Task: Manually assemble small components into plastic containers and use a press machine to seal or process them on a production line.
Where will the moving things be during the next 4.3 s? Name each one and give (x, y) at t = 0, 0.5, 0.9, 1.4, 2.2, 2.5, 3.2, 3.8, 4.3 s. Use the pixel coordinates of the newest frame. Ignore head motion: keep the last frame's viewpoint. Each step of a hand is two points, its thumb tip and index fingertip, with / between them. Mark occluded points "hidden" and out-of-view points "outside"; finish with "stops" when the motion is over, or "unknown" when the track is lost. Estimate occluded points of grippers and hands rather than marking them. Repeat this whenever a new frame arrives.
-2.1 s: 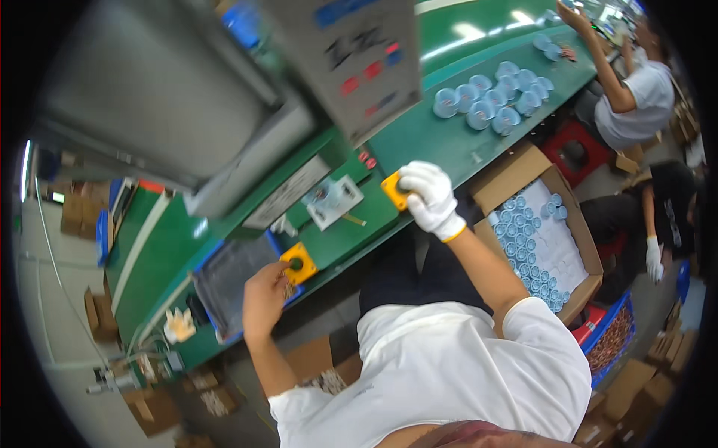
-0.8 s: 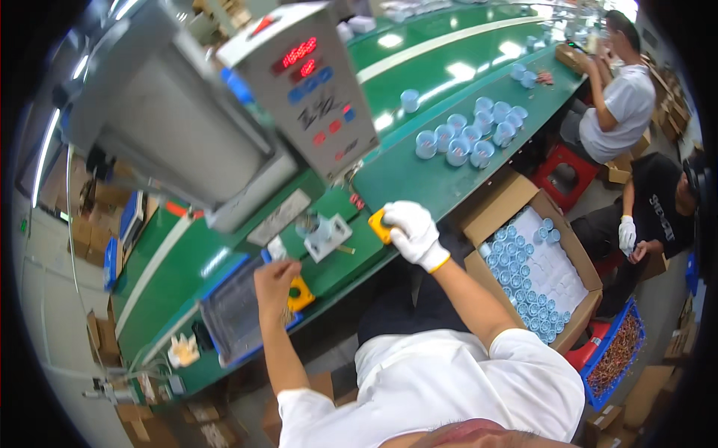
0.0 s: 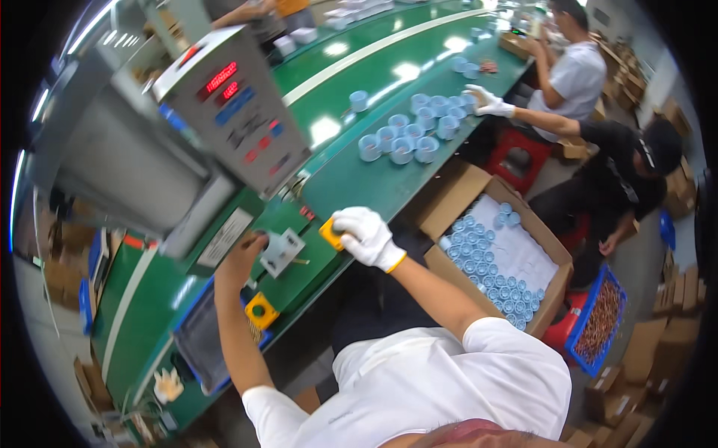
light blue plastic cup with wire: (426, 149) (426, 149) (426, 149) (426, 149) (426, 149) (426, 149) (426, 149) (427, 152) (323, 227)
left hand: (264, 237)/(258, 236) (256, 272)/(252, 269) (263, 310)/(257, 308) (246, 322)/(239, 314) (249, 323)/(247, 323) (249, 323)/(247, 323) (249, 322)/(247, 320) (247, 325)/(244, 324) (246, 320)/(244, 316)
right hand: (345, 237)/(341, 226) (348, 237)/(344, 224) (334, 235)/(344, 231) (349, 223)/(343, 216) (312, 235)/(312, 212) (275, 263)/(274, 223) (309, 134)/(315, 122) (423, 159)/(429, 151) (322, 240)/(325, 197)

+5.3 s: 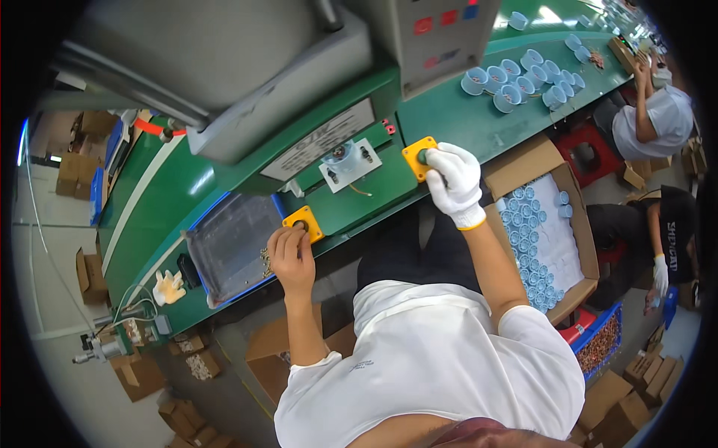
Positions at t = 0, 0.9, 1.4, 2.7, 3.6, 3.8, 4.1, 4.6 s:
left hand: (306, 233)/(303, 229) (321, 203)/(314, 207) (317, 203)/(313, 199) (337, 149)/(328, 145) (305, 225)/(297, 225) (291, 225)/(287, 220) (277, 228)/(272, 216) (286, 238)/(283, 231)
right hand: (429, 168)/(432, 156) (429, 143)/(425, 132) (430, 143)/(425, 133) (431, 141)/(425, 132) (416, 162)/(421, 163) (428, 157)/(426, 148) (429, 151)/(425, 139) (433, 147)/(427, 141)

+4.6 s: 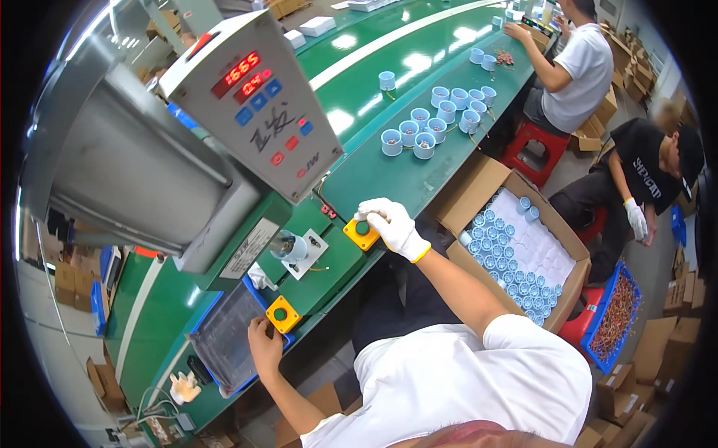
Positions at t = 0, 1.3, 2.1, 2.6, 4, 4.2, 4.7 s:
light blue plastic cup with wire: (392, 142) (392, 142) (291, 247) stops
left hand: (274, 327)/(270, 322) (277, 325)/(273, 323) (275, 333)/(270, 331) (271, 326)/(268, 326) (284, 288)/(280, 285) (285, 287)/(282, 287) (271, 278)/(267, 278)
right hand: (367, 215)/(361, 212) (319, 148)/(326, 138) (291, 261)/(291, 225) (281, 260)/(286, 233) (365, 222)/(357, 213) stops

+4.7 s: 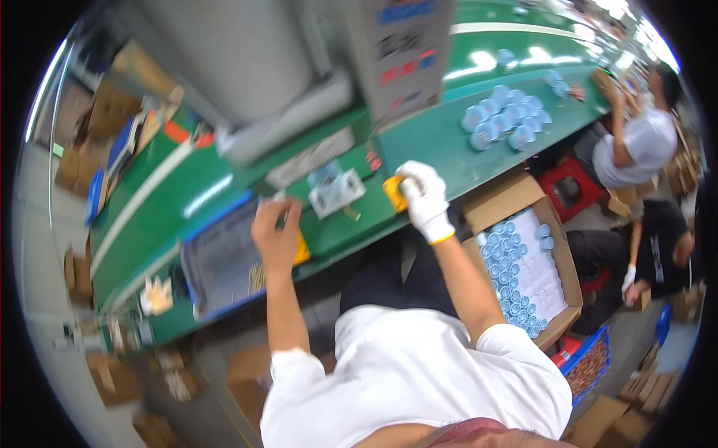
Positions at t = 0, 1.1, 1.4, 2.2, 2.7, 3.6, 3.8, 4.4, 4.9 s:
light blue plastic cup with wire: (475, 119) (475, 119) (475, 119) (475, 119) (475, 119) (475, 119) (453, 128) (348, 181) (331, 184)
left hand: (295, 207)/(291, 204) (295, 245)/(288, 242) (295, 244)/(288, 242) (268, 278)/(267, 271) (262, 277)/(260, 271) (271, 235)/(270, 230) (265, 242)/(263, 237) (259, 240)/(257, 235) (268, 240)/(264, 237)
right hand: (406, 184)/(403, 173) (409, 189)/(405, 184) (408, 184)/(405, 181) (433, 179)/(419, 172) (418, 175)/(420, 153) (397, 85)/(400, 78) (457, 115)/(465, 105) (329, 196)/(349, 158) (321, 201)/(329, 160)

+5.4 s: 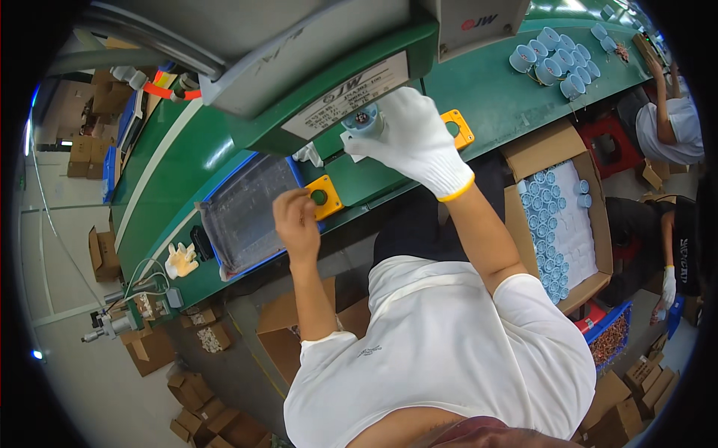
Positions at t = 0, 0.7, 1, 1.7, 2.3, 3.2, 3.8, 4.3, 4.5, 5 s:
light blue plastic cup with wire: (362, 120) (362, 123) (362, 123) (362, 123) (362, 123) (362, 123) (362, 123) (357, 109) (399, 117) hidden
left hand: (312, 199)/(308, 199) (315, 183)/(313, 184) (325, 175)/(322, 168) (316, 142)/(309, 138) (358, 120)/(349, 111) (284, 210)/(279, 200) (281, 222)/(276, 218) (274, 220)/(271, 220) (274, 226)/(271, 225) (273, 229)/(271, 228)
right hand: (360, 136)/(366, 93) (460, 116)/(454, 108) (459, 115)/(451, 107) (477, 111)/(456, 102) (464, 117)/(457, 104) (450, 103)/(441, 93) (442, 117)/(439, 106) (353, 131)/(366, 74) (374, 134)/(387, 96) (444, 27)/(451, 17)

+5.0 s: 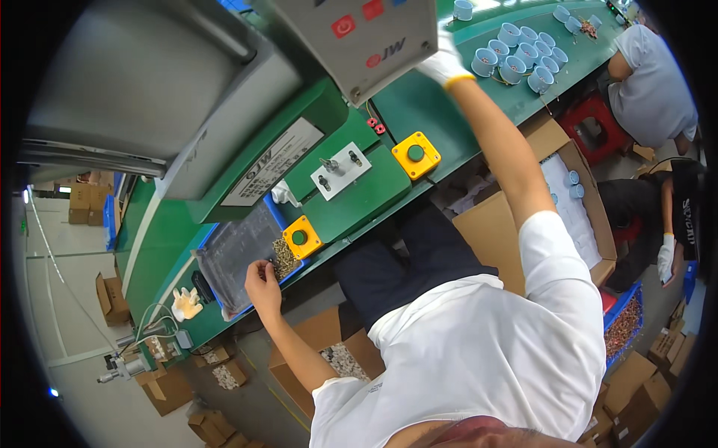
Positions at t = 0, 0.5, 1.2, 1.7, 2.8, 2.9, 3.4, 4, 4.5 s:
light blue plastic cup with wire: (485, 62) (397, 124) (322, 162) (329, 161) stops
left hand: (268, 265)/(265, 264) (266, 258)/(264, 258) (276, 253)/(273, 251) (307, 235)/(302, 231) (311, 209)/(306, 207) (311, 211)/(307, 210) (298, 166)/(290, 164) (312, 163)/(308, 157) (303, 232)/(296, 234)
right hand: (404, 44)/(410, 32) (392, 142)/(408, 108) (311, 182)/(313, 140) (433, 154)/(433, 145) (427, 138)/(420, 131) (426, 139)/(420, 134) (434, 131)/(424, 126) (425, 145)/(421, 137) (414, 165)/(418, 152)

